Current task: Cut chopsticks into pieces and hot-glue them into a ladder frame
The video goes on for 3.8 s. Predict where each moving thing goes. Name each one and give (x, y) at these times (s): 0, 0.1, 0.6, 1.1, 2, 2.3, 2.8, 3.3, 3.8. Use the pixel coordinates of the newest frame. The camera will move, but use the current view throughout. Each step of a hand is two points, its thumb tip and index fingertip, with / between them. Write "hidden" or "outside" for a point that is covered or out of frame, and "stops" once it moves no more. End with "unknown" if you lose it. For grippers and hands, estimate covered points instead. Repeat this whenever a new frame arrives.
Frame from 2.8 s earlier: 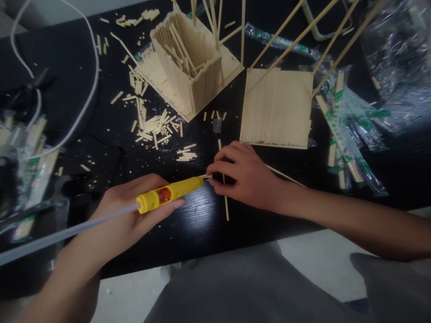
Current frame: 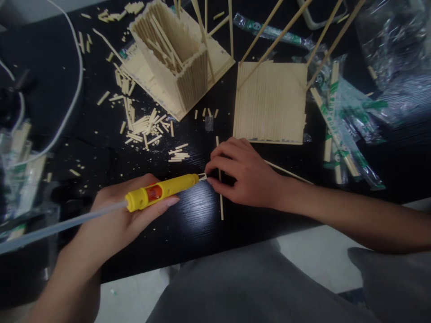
yellow hot glue gun: (163, 190) (164, 190) (165, 190) (142, 192) (158, 194) (159, 194) (161, 193) stops
left hand: (175, 197)/(158, 202) (175, 197)/(159, 201) (174, 198)/(164, 196) (154, 197)/(149, 197) (168, 203)/(156, 201) (169, 202)/(156, 201) (170, 200)/(155, 203) (172, 200)/(160, 202) (171, 200)/(165, 199)

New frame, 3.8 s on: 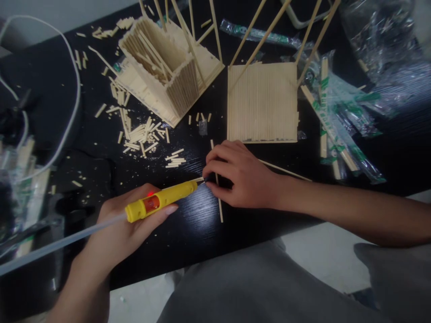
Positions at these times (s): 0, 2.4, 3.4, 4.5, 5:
yellow hot glue gun: (162, 199) hidden (109, 165) (122, 173) (122, 175)
narrow slotted chopstick frame: (198, 180) (164, 194) (159, 195) stops
right hand: (208, 179)/(207, 179) (208, 178)/(201, 172) (202, 182)/(199, 181) (204, 181)/(201, 178) (203, 181)/(201, 178)

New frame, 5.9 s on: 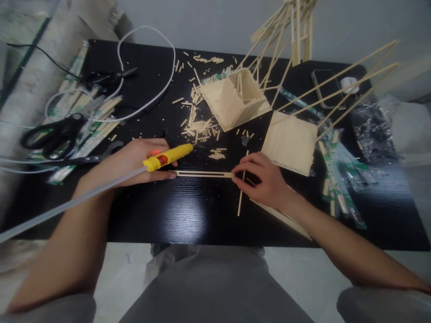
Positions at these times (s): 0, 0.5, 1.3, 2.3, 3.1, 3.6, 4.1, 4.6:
yellow hot glue gun: (168, 157) (169, 159) (169, 159) (170, 160) (189, 171) (166, 139) (184, 148) (184, 159)
narrow slotted chopstick frame: (203, 174) (202, 173) (202, 173) (205, 174) (234, 150) (242, 164) (236, 176) (245, 168)
left hand: (177, 174)/(174, 168) (176, 172)/(170, 171) (174, 172)/(172, 170) (173, 172)/(168, 169) (200, 173)/(197, 167) (187, 142)/(187, 155) (194, 156)/(193, 159) (193, 164)/(192, 166)
right hand: (234, 175)/(233, 174) (234, 175)/(234, 174) (233, 175)/(232, 176) (243, 174)/(242, 167) (228, 144)/(215, 152) (236, 162)/(227, 166) (232, 176)/(228, 167) (238, 166)/(236, 169)

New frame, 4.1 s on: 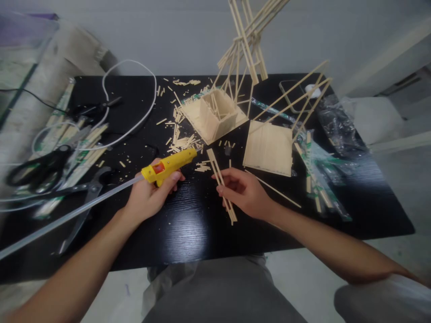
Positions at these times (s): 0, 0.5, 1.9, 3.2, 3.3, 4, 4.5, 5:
yellow hot glue gun: (169, 166) (170, 176) (172, 181) (172, 183) (171, 181) (169, 177) (165, 178) (164, 177)
narrow slotted chopstick frame: (222, 186) (230, 176) (225, 179) stops
left hand: (179, 172)/(180, 174) (179, 180)/(178, 182) (185, 184)/(181, 185) (184, 184)/(180, 185) (184, 183)/(179, 185) (182, 177)/(176, 181) (177, 178)/(173, 182) (175, 178)/(174, 182)
right hand: (217, 187)/(214, 178) (223, 176)/(222, 179) (220, 182)/(218, 184) stops

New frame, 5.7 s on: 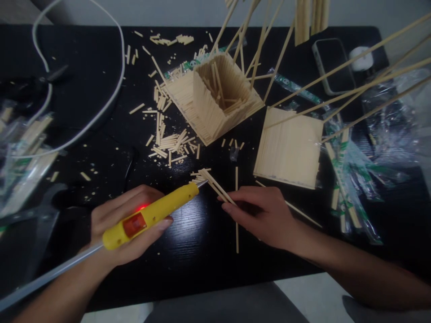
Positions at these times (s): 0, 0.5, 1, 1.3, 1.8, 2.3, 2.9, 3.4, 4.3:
yellow hot glue gun: (152, 214) (157, 217) (148, 212) (154, 217) (154, 220) (141, 212) (141, 216) (118, 188) (121, 186)
narrow slotted chopstick frame: (230, 202) (231, 204) (231, 205) (232, 205) (233, 207) (233, 207) (232, 206) (228, 224) (223, 222)
left hand: (167, 211)/(168, 211) (173, 217)/(173, 212) (165, 210)/(166, 207) (170, 217)/(172, 209) (171, 221)/(171, 211) (162, 210)/(160, 211) (163, 213)/(161, 215) (148, 195)/(157, 195) (166, 199)/(157, 194)
right hand: (223, 205)/(219, 204) (223, 208)/(218, 204) (223, 207)/(218, 205) (225, 206)/(216, 206) (225, 209)/(217, 211) (226, 209)/(217, 208) (225, 209)/(219, 207) (217, 228)/(212, 229) (220, 225)/(208, 227)

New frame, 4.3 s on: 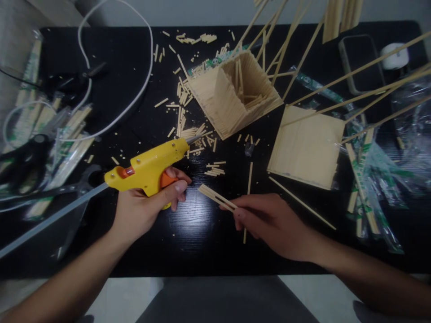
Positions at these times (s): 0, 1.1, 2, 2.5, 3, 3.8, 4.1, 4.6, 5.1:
yellow hot glue gun: (150, 168) (153, 173) (153, 175) (143, 168) (158, 188) (175, 194) (175, 193) (175, 193) (172, 190)
narrow slotted chopstick frame: (236, 210) (234, 205) (233, 206) (240, 200) (244, 189) stops
left hand: (186, 184)/(178, 179) (193, 193)/(181, 186) (192, 193)/(181, 188) (185, 184)/(174, 178) (170, 195)/(180, 190) (191, 200)/(187, 202) (190, 199)/(186, 202) (187, 199)/(185, 201) (186, 196)/(182, 199)
right hand: (234, 212)/(221, 214) (229, 210)/(224, 203) (228, 212)/(222, 203) (234, 202)/(225, 194) (244, 185)/(231, 189) (243, 187)/(230, 189) (243, 187)/(229, 188) stops

